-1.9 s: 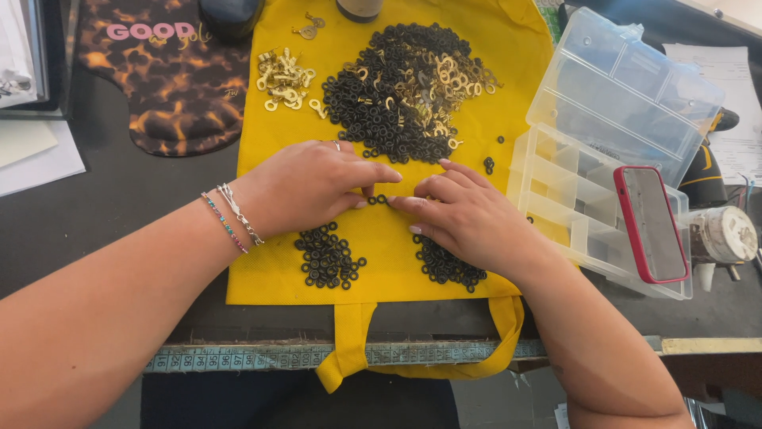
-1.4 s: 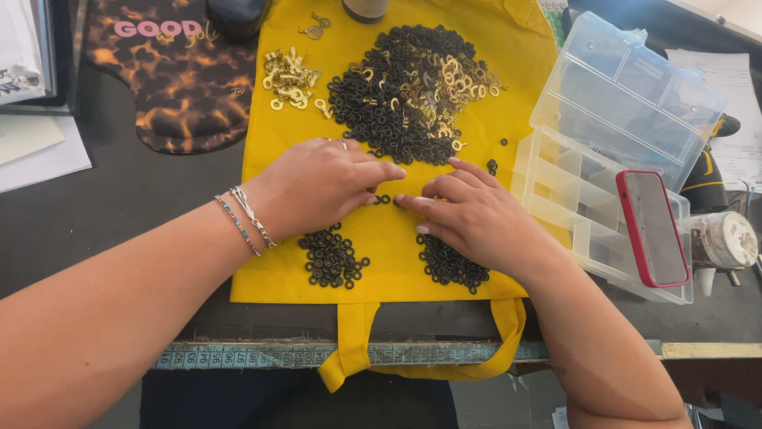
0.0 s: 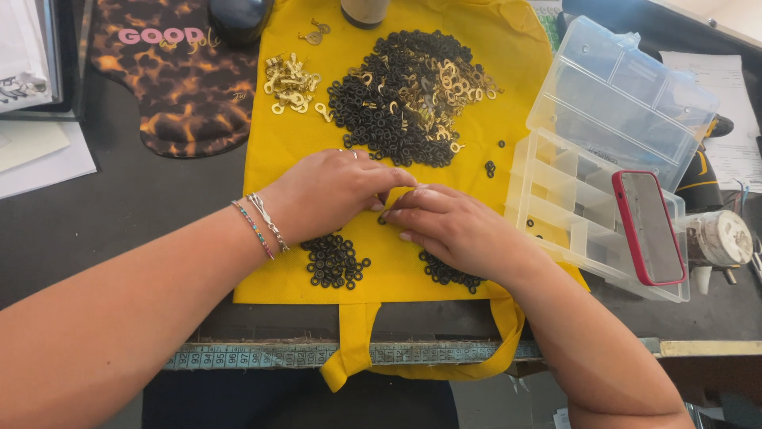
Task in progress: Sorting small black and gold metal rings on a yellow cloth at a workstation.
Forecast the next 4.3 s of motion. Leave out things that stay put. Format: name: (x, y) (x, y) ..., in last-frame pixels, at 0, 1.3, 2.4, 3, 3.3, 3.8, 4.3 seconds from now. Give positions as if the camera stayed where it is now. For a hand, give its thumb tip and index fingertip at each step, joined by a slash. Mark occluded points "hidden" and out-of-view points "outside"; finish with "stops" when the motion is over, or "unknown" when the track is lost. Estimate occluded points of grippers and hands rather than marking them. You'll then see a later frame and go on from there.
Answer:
left hand: (375, 204)/(403, 184) (390, 198)/(409, 170) (385, 200)/(410, 167) (352, 160)/(369, 127) (355, 163)/(357, 151) (350, 154)/(352, 138) (357, 182)/(388, 146)
right hand: (398, 236)/(390, 220) (444, 209)/(437, 196) (501, 172)/(498, 167) (507, 161)/(502, 154) (506, 149)/(502, 143) (493, 154)/(489, 147) (445, 190)/(446, 185)

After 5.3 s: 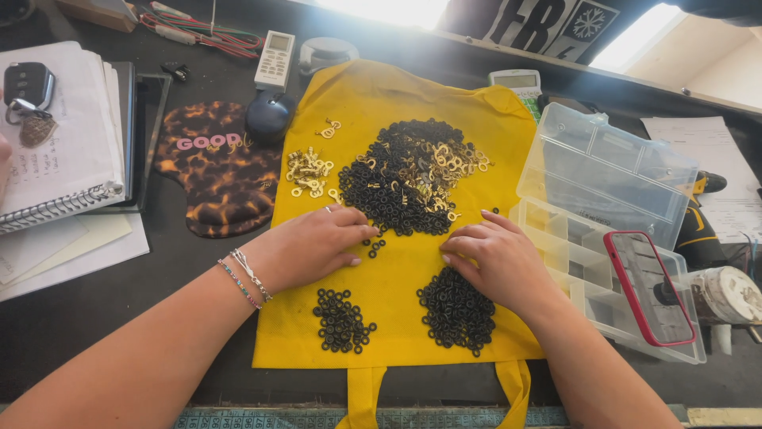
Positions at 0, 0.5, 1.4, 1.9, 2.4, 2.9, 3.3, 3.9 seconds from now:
left hand: (361, 256)/(372, 237) (364, 268)/(388, 247) (373, 273)/(401, 257) (369, 273)/(407, 250) (358, 274)/(397, 260) (344, 274)/(388, 266) (353, 289)/(386, 285) (358, 282)/(360, 280)
right hand: (444, 259)/(445, 252) (444, 259)/(445, 253) (443, 257)/(442, 251) (402, 279)/(402, 269) (411, 289)/(407, 281) (418, 281)/(415, 276) (410, 287)/(401, 278) (407, 294)/(381, 285)

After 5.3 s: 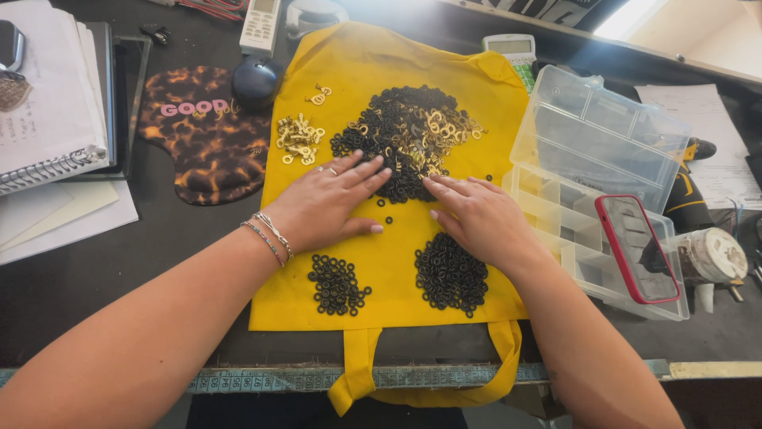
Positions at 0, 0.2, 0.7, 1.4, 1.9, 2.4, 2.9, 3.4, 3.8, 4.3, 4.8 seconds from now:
left hand: (389, 230)/(391, 173) (386, 243)/(389, 189) (351, 217)/(351, 181) (325, 175)/(328, 171) (300, 147)/(301, 132) (354, 202)/(352, 189) (356, 191)/(352, 184) (363, 214)/(375, 203) (357, 216)/(376, 202) (364, 240)/(369, 235) (364, 241)/(367, 234)
right hand: (433, 211)/(425, 183) (431, 218)/(422, 191) (438, 224)/(429, 209) (437, 224)/(429, 211) (438, 225)/(429, 211) (437, 223)/(428, 208) (437, 221)/(428, 206) (431, 226)/(424, 213) (413, 251)/(414, 243) (411, 257)/(411, 249) (422, 248)/(407, 244)

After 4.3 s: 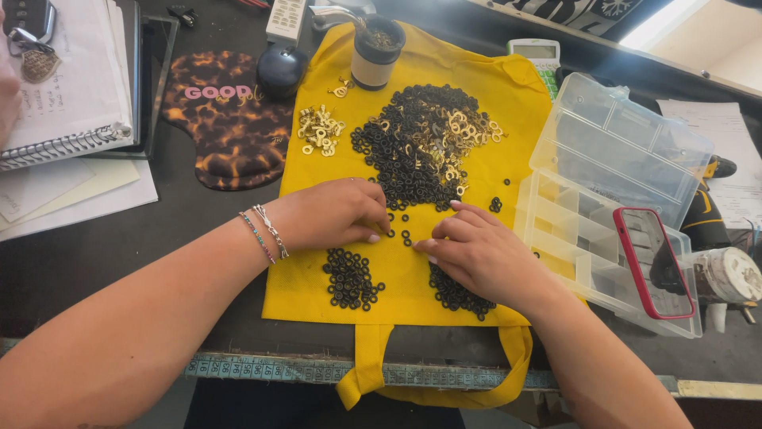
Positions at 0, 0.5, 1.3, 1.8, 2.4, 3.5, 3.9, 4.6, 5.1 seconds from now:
left hand: (380, 237)/(385, 232) (380, 238)/(383, 232) (388, 231)/(386, 223) (371, 214)/(368, 210) (369, 213)/(366, 210) (369, 216)/(365, 212) (370, 216)/(365, 213) (375, 227)/(374, 216) (375, 238)/(379, 226)
right hand: (427, 257)/(427, 249) (439, 249)/(424, 244) (444, 245)/(417, 239) (421, 242)/(396, 235) (459, 228)/(433, 222) (503, 224)/(483, 214) (501, 220)/(483, 216) (442, 246)/(429, 238) (449, 243)/(437, 236)

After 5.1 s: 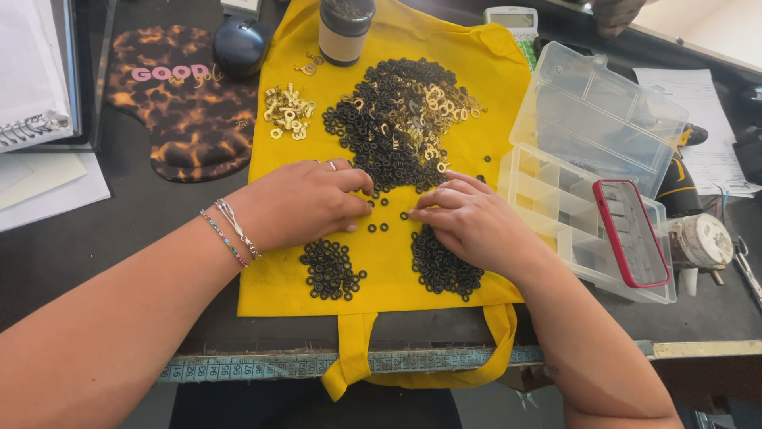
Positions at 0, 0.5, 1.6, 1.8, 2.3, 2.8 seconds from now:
small black ring: (404, 216) (384, 220) hidden hidden hidden hidden
left hand: (354, 224)/(358, 211) (362, 227)/(361, 218) (369, 254)/(378, 226) (367, 253)/(378, 226) (366, 253)/(378, 225) (356, 227)/(348, 221)
right hand: (431, 224)/(418, 219) (417, 232)/(394, 222) (440, 216)/(426, 210) (454, 209)/(444, 205) (475, 206)/(467, 198) (430, 220)/(415, 207)

